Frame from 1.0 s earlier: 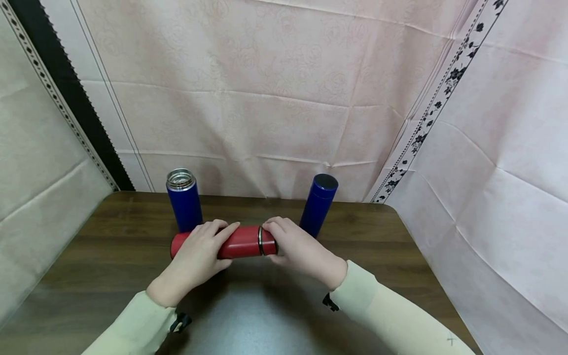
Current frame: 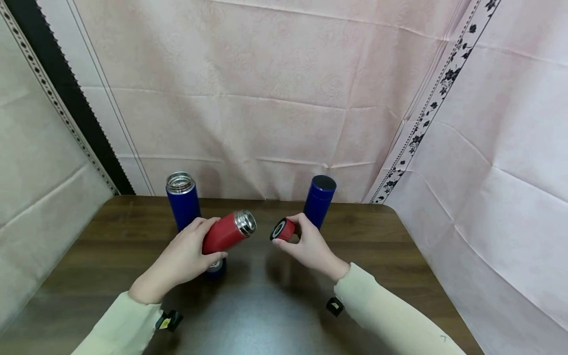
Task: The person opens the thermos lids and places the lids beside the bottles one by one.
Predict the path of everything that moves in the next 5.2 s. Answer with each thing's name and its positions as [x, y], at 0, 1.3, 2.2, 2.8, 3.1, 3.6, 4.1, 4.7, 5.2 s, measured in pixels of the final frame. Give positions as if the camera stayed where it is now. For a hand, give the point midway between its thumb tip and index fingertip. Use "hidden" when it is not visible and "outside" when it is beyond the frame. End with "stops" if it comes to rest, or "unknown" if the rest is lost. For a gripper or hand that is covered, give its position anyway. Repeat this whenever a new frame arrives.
red thermos bottle: [223, 235] [230, 209] [234, 206] [233, 208] [232, 206] stops
red thermos lid: [283, 231] [264, 248] [256, 246] [254, 253] stops
left hand: [222, 237] [231, 203] stops
right hand: [278, 231] [260, 247] [252, 246] [250, 252] [252, 256] [252, 258] [253, 258] [253, 257] [254, 253]

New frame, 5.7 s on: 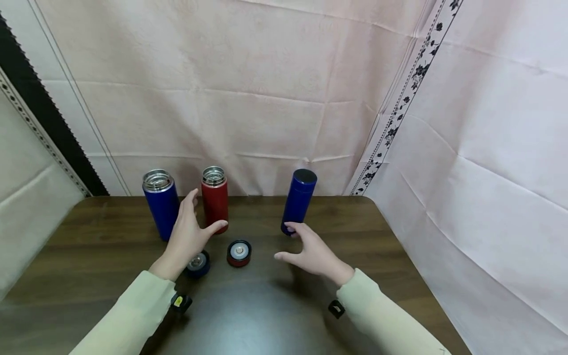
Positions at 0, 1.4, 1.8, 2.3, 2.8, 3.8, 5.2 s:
slim blue thermos bottle: [296, 207] [296, 207] [296, 207] [296, 207] [297, 208] [292, 215] [238, 238]
blue thermos lid: [304, 179] [304, 179] [304, 179] [304, 179] [303, 180] [303, 190] [283, 220]
left hand: [209, 204] [255, 216] [264, 213] [278, 207] [291, 206] [289, 216] [252, 234]
right hand: [279, 238] [316, 213] [316, 202] [312, 187] [305, 182] [299, 191] [274, 220]

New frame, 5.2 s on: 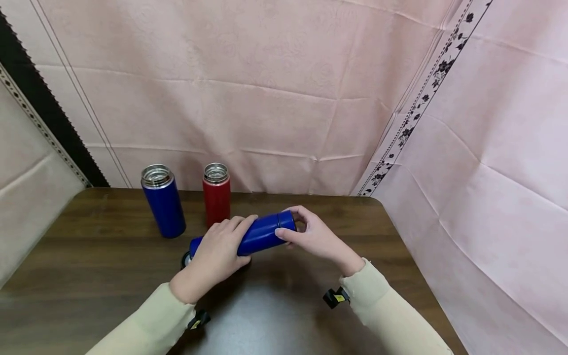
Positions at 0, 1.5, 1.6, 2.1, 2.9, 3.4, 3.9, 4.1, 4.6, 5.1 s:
blue thermos lid: [287, 224] [285, 230] [285, 230] [281, 228] [281, 225] [283, 228] [283, 230] stops

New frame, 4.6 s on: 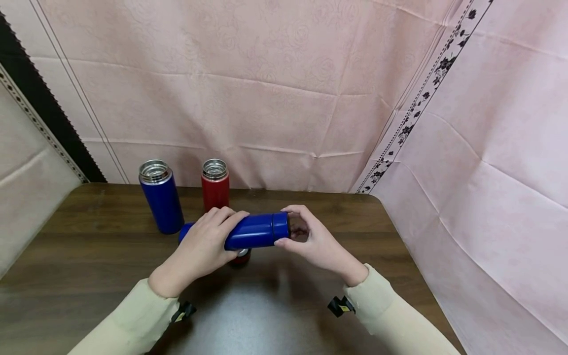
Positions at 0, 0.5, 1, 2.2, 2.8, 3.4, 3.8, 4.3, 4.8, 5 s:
blue thermos lid: [280, 228] [279, 230] [277, 235] [275, 230] [275, 231] [273, 236] [274, 237] [272, 229] [271, 232] [272, 235]
left hand: [243, 234] [243, 234] [238, 234] [237, 234] [236, 235] stops
right hand: [278, 227] [276, 231] [273, 238] [274, 228] [272, 232] [271, 239] [272, 241] [270, 227] [269, 233] [269, 237]

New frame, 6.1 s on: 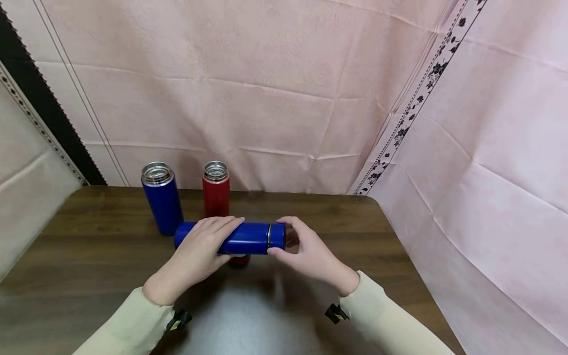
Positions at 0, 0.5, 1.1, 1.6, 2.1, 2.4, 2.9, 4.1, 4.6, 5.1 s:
slim blue thermos bottle: [224, 238] [222, 239] [224, 240] [226, 237] [233, 232] [243, 221] [264, 205] [262, 197] stops
blue thermos lid: [277, 237] [277, 236] [279, 240] [286, 237] [296, 230] [301, 227] [304, 228] [285, 234] [285, 238] [284, 241]
left hand: [238, 239] [237, 239] [237, 240] [236, 238] [235, 232] [244, 222] [266, 205] [260, 193] stops
right hand: [271, 238] [269, 235] [273, 242] [280, 238] [290, 226] [294, 226] [299, 226] [281, 232] [280, 236] [280, 240]

